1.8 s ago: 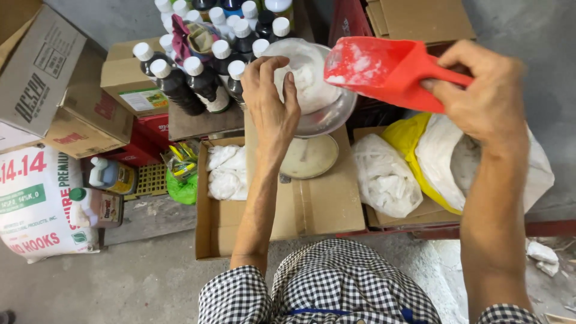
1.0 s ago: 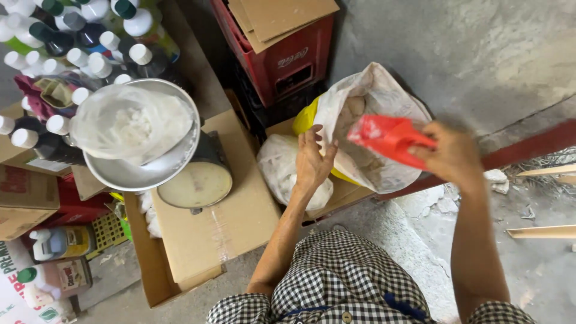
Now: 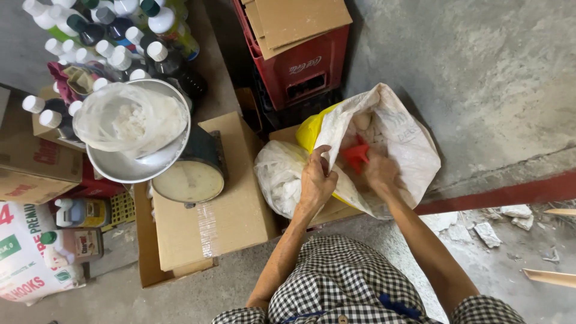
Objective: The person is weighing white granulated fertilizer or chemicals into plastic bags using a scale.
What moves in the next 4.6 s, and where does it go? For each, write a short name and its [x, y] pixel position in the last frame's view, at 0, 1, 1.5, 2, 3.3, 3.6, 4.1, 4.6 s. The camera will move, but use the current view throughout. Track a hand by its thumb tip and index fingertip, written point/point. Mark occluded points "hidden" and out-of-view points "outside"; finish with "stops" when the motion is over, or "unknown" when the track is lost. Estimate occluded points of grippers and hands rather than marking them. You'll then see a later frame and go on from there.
red plastic scoop: [356, 154] [372, 139] [267, 116] [144, 109] [100, 104] [94, 115] [115, 107] [126, 117]
clear plastic bag of white granules: [129, 120] [129, 120] [129, 120] [134, 115] [154, 107] [155, 108] [146, 109] [129, 119]
white and yellow woven sack: [373, 148] [357, 154] [311, 163] stops
left hand: [330, 172]/[327, 148] [325, 171]/[315, 148] [248, 177]/[249, 163] [63, 128]/[47, 117] [97, 102]/[96, 94] [101, 98]/[100, 90] [95, 108]/[93, 98] [88, 128]/[69, 113]
right hand: [370, 162]/[370, 157] [386, 157]/[401, 155] [292, 130]/[303, 126] [168, 116]/[169, 98] [114, 92]/[107, 96] [117, 106]/[98, 103] [138, 99]/[125, 97] [152, 116]/[145, 110]

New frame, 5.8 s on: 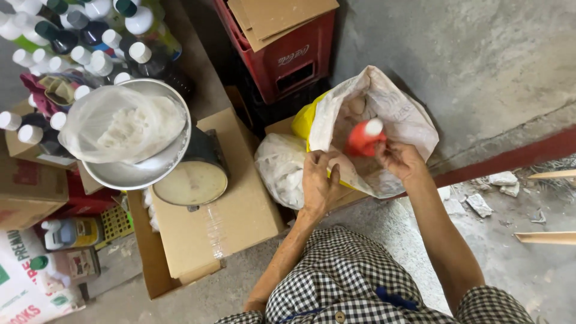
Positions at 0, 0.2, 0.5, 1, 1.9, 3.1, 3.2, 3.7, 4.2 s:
red plastic scoop: [364, 139] [370, 126] [373, 127] [376, 120] [375, 128] [322, 162] stops
white and yellow woven sack: [369, 132] [372, 127] [375, 125] [374, 123] [372, 129] [370, 129] [364, 132] [347, 132] [347, 132]
left hand: [337, 167]/[336, 154] [338, 162]/[331, 150] [333, 161]/[330, 149] [332, 162]/[332, 148] [332, 160]/[331, 146] [339, 156]/[333, 138] [346, 147]/[344, 136] [359, 112]/[346, 100] [362, 147]/[360, 128]
right hand: [385, 141]/[382, 134] [373, 140]/[375, 133] [372, 136]/[377, 127] [375, 130]/[375, 125] [380, 137]/[380, 137] [385, 142]/[377, 129] [380, 130]/[382, 129] [362, 128]/[364, 103] [352, 112]/[345, 100]

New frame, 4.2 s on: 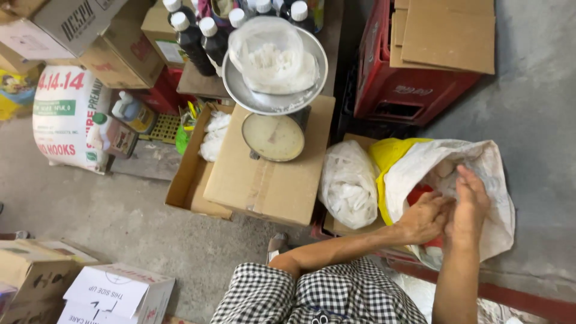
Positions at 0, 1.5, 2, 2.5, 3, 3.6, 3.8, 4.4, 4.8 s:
clear plastic bag of white granules: [272, 58] [299, 51] [292, 73] [308, 66] [310, 63] [284, 138] [284, 167] [288, 168] [292, 162]
left hand: [449, 217]/[457, 200] outside [308, 57]/[311, 39] [314, 12]/[320, 11] [314, 1]/[316, 5] [278, 102]/[288, 86] [280, 145]/[286, 134] [291, 157]/[296, 154] [287, 145]/[289, 142]
right hand: [466, 182]/[463, 168] outside [285, 10]/outside [302, 43]/[307, 31] [311, 47]/[326, 14] [274, 151]/[278, 133] [269, 179]/[276, 164] [286, 172]/[297, 143] [305, 153]/[307, 143]

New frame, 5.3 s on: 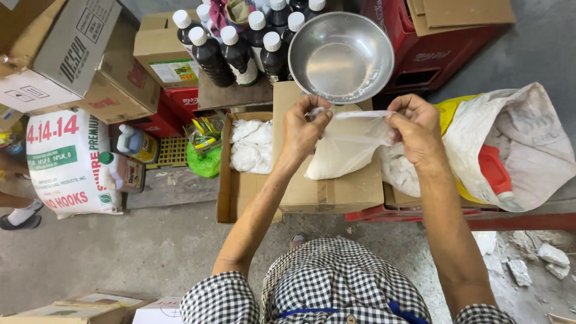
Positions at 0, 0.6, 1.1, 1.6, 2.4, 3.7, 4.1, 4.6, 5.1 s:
clear plastic bag of white granules: [345, 144] [357, 140] [347, 140] [361, 148] [346, 162] [348, 176] [355, 172] [347, 181] [344, 176]
left hand: [329, 111]/[327, 107] [320, 115]/[325, 100] [306, 116]/[313, 104] [342, 122]/[347, 112] [325, 168]/[330, 149] [355, 182]/[351, 163] [347, 170]/[343, 164] [346, 179]/[345, 167] [338, 178]/[340, 166]
right hand: [388, 114]/[391, 108] [433, 110]/[431, 103] [413, 118]/[414, 105] [340, 185]/[350, 147] [337, 157]/[339, 157] [399, 127]/[402, 126] [435, 122]/[441, 121] [353, 169]/[352, 163] [350, 174]/[357, 165]

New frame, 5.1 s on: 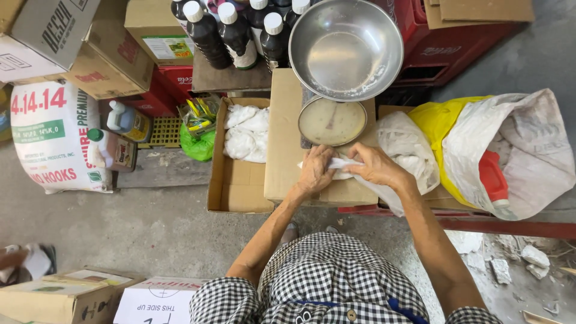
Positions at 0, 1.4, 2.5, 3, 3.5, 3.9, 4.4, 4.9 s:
clear plastic bag of white granules: [340, 168] [399, 215] [327, 170] [332, 163] [325, 174] [326, 174] [322, 177] [324, 168]
left hand: [334, 170]/[336, 158] [391, 206]/[395, 201] [324, 168]/[329, 157] [327, 166]/[326, 159] [324, 164]/[327, 167] [322, 165]/[323, 160] [319, 161]/[324, 165] [332, 183]/[322, 155]
right hand: [346, 167]/[354, 158] [363, 186]/[354, 191] [323, 177]/[332, 165] [333, 164]/[338, 161] [332, 166]/[335, 158] [335, 167]/[332, 165] [328, 169]/[331, 159] [324, 163]/[326, 160]

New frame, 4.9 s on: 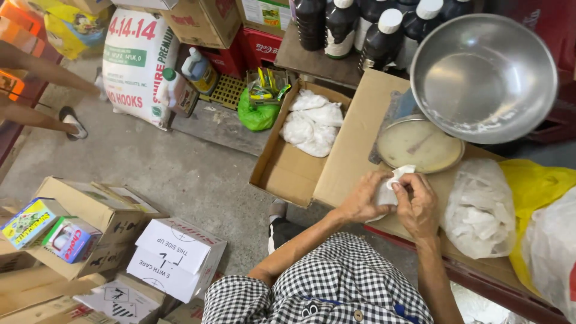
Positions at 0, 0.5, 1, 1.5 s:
clear plastic bag of white granules: [389, 189] [298, 172] [260, 173] [294, 158]
left hand: [390, 207]/[390, 175] [304, 187]/[306, 169] [262, 175]/[263, 173] [287, 158]/[287, 149]
right hand: [392, 185]/[396, 183] [303, 152]/[306, 150] [273, 168]/[272, 165] [303, 160]/[312, 160]

